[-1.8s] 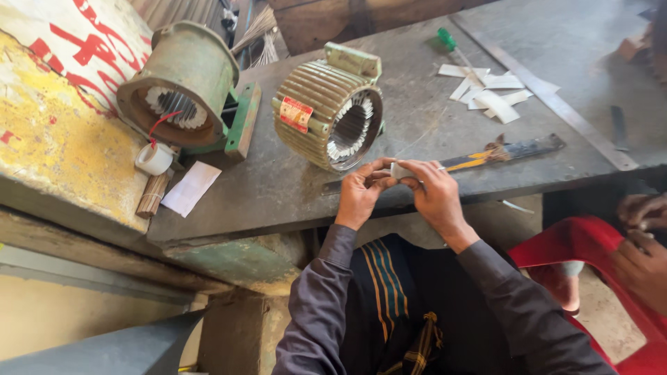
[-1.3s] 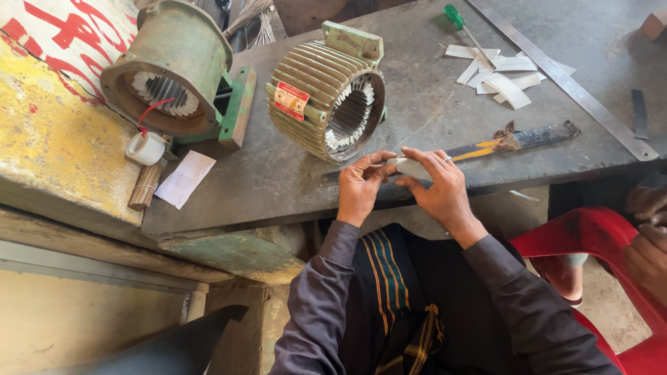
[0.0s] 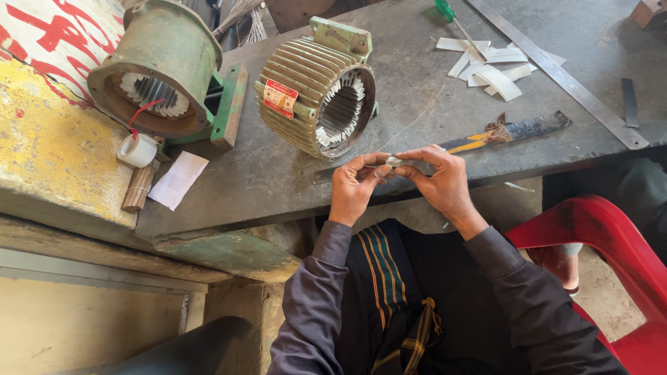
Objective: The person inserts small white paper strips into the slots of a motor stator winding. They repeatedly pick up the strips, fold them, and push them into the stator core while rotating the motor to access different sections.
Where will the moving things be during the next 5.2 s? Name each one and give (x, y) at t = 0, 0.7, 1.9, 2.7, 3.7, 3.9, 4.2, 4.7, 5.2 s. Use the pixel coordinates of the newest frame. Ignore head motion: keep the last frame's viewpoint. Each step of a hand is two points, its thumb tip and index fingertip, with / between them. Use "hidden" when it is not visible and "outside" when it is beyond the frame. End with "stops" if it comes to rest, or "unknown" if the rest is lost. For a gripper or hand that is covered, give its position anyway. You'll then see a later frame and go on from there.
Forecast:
ribbed olive motor stator with red label: (317, 92) (317, 92) (317, 92) (317, 92) (309, 96) (308, 99) (306, 101) stops
white paper strip: (395, 161) (395, 164) (390, 160) (395, 146) (372, 105) (372, 102) (370, 103) (364, 105) (360, 105)
left hand: (388, 168)/(388, 157) (388, 166)/(389, 160) (384, 160)/(384, 156) (359, 165)/(354, 156) (327, 148)/(257, 112) (326, 147)/(256, 112) stops
right hand: (397, 170)/(401, 155) (399, 167)/(400, 159) (392, 165)/(393, 154) (396, 148)/(398, 140) (364, 104)/(361, 98) (366, 99)/(364, 98) (366, 101)/(361, 98) (364, 100)/(358, 98) (365, 108)/(354, 96)

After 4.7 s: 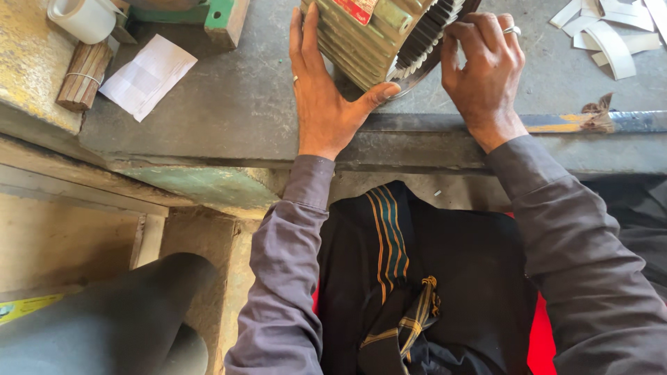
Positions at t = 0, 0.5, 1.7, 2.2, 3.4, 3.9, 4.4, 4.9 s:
ribbed olive motor stator with red label: (386, 15) (385, 14) (386, 20) (381, 23) (383, 19) (383, 26) stops
white paper strip: (456, 48) (452, 46) (457, 41) (449, 33) (460, 42) (452, 39) stops
left hand: (397, 96)/(307, 18) (396, 93)/(306, 19) (399, 95)/(310, 20) (396, 91)/(307, 22) (452, 92)/(430, 32) (455, 93)/(433, 31) (449, 92)/(431, 32) (462, 89)/(430, 35)
right hand: (459, 41)/(453, 35) (455, 53)/(452, 30) (463, 65)/(473, 20) (463, 51)/(465, 30) (474, 50)/(478, 49) (465, 43)/(466, 37) (470, 45)/(475, 44) (459, 49)/(470, 43)

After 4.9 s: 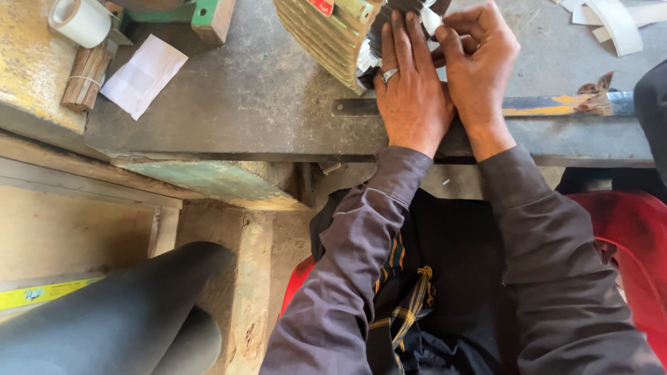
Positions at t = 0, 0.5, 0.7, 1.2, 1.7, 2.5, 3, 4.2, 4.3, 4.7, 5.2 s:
ribbed olive motor stator with red label: (356, 12) (359, 11) (361, 15) (359, 19) (356, 22) (354, 19) (353, 19) (341, 29) (340, 30) (336, 34) (336, 38)
left hand: (447, 72)/(407, 17) (432, 86)/(411, 16) (432, 83)/(410, 18) (431, 87)/(409, 19) (436, 89)/(412, 19) (437, 93)/(410, 20) (248, 60)/(251, 50) outside outside outside (273, 3)/(289, 3)
right hand: (440, 30)/(451, 24) (441, 18)/(444, 14) (434, 20)/(442, 14) (437, 25)/(441, 8) (435, 23)/(437, 15) (442, 18)/(439, 17) (433, 21)/(435, 12) (428, 24)/(437, 20) (427, 26)/(436, 20) (430, 24)/(436, 24) (432, 26)/(433, 29)

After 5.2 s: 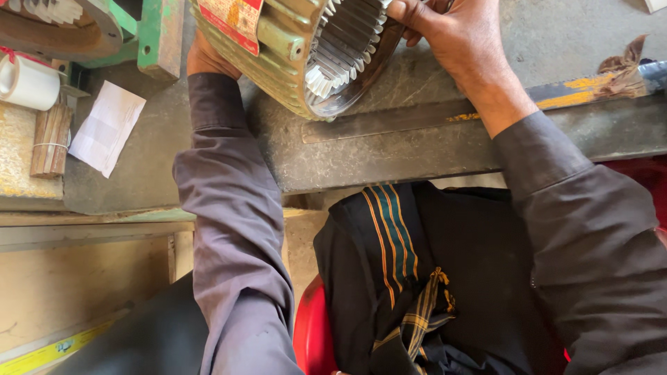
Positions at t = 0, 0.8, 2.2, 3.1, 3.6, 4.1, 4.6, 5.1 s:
ribbed olive motor stator with red label: (295, 34) (298, 35) (303, 35) (307, 35) (307, 32) (306, 22) outside outside
left hand: (222, 4)/outside outside (220, 0)/outside (236, 15)/(247, 5) (258, 25)/(255, 6) (226, 10)/(263, 3) (269, 43)/(249, 5) (239, 64)/(237, 17)
right hand: (395, 5)/(398, 7) (399, 15)/(401, 10) (398, 4)/(401, 9) (407, 7)/(405, 4) outside outside outside outside

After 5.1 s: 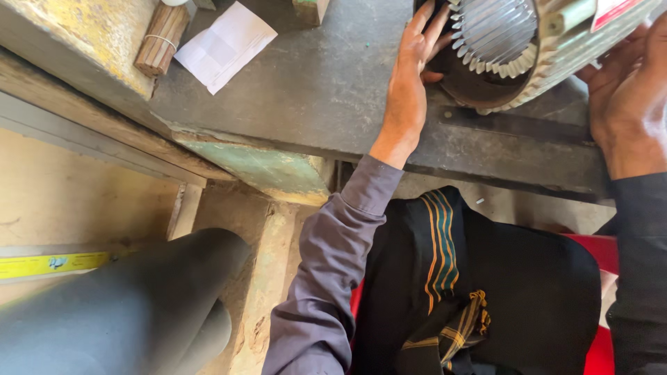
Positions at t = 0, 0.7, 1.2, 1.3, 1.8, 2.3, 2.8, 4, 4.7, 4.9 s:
ribbed olive motor stator with red label: (537, 23) (532, 42) (522, 51) (519, 53) (522, 48) (529, 38) (487, 28) (432, 39) stops
left hand: (414, 41)/(425, 3) (443, 29)/(436, 31) (442, 44)/(434, 52) (444, 48)/(436, 57) (434, 50)/(433, 25) (440, 53)/(435, 7) outside (398, 32)/(399, 17) (389, 33)/(392, 23) (384, 32)/(389, 23)
right hand: outside/(604, 22) (643, 57)/(605, 33) (633, 63)/(589, 48) (631, 63)/(588, 49) (633, 51)/(590, 44) (633, 46)/(597, 38) (622, 34)/(608, 32) (578, 39)/(572, 36) (575, 35)/(577, 37) (578, 41)/(589, 37)

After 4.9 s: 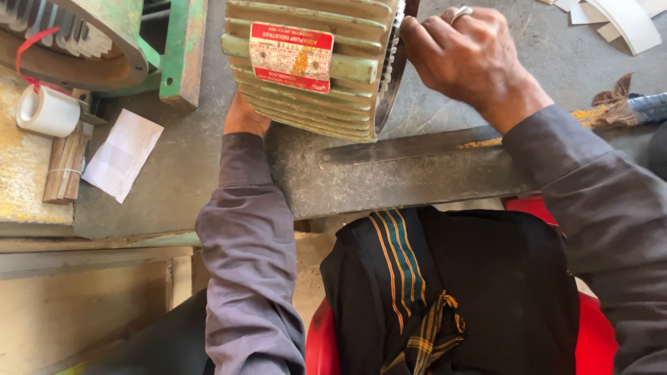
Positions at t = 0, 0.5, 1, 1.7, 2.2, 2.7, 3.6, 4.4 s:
white paper strip: hidden (410, 32) (407, 29) (470, 233) (464, 347) (457, 358) outside outside
left hand: (263, 73)/(268, 59) (264, 66)/(270, 53) (272, 60)/(275, 45) (256, 174)/(287, 160) (442, 351)/(473, 320) (444, 363)/(450, 333) outside/(487, 374) outside/(486, 374)
right hand: (413, 34)/(419, 29) (431, 40)/(445, 45) (420, 30)/(420, 23) (488, 261)/(474, 248) (493, 357)/(468, 332) outside/(457, 359) outside/(511, 350) outside/(492, 344)

